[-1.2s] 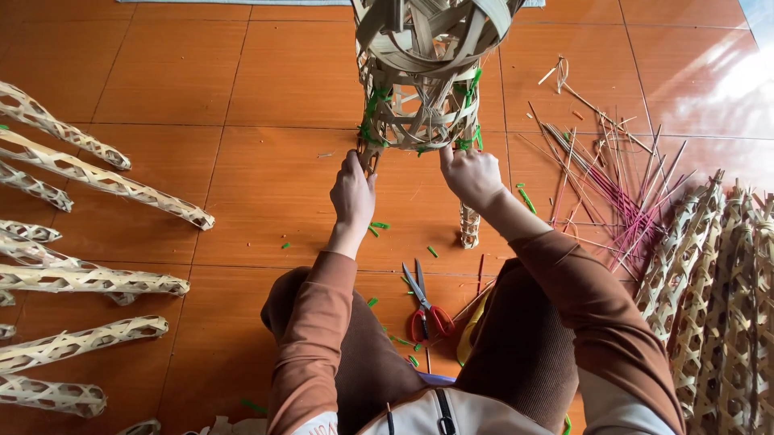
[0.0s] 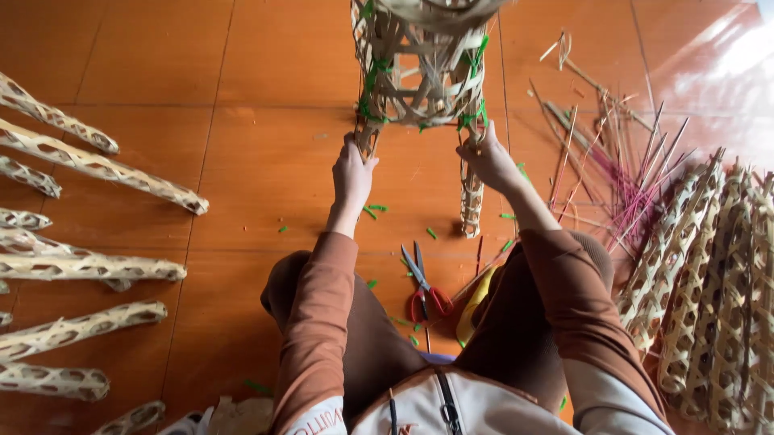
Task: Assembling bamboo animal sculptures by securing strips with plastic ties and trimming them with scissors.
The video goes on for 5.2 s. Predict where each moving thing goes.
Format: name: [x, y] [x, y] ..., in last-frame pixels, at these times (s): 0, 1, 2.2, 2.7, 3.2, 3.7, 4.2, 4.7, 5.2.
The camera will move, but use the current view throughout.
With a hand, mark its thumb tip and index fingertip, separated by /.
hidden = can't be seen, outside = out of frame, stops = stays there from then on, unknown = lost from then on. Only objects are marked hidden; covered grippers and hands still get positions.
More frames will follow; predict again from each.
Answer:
woven bamboo animal frame with green ties: [422, 70] [430, 83] [430, 61] [436, 80] [430, 97] [428, 102] [447, 95] [453, 104] [449, 96]
left hand: [377, 159]/[358, 139] [382, 149]/[365, 127] [394, 135]/[364, 92] [388, 125]/[367, 77] [378, 173]/[346, 137] [345, 143]/[335, 124] [323, 165]/[318, 150] [345, 195]/[334, 165] [363, 207]/[339, 183]
right hand: [460, 151]/[473, 131] [464, 149]/[482, 114] outside [574, 33]/[567, 3] [468, 177]/[468, 140] [406, 157]/[420, 128] [351, 183]/[378, 135] [478, 167]/[519, 155] [464, 167]/[508, 142]

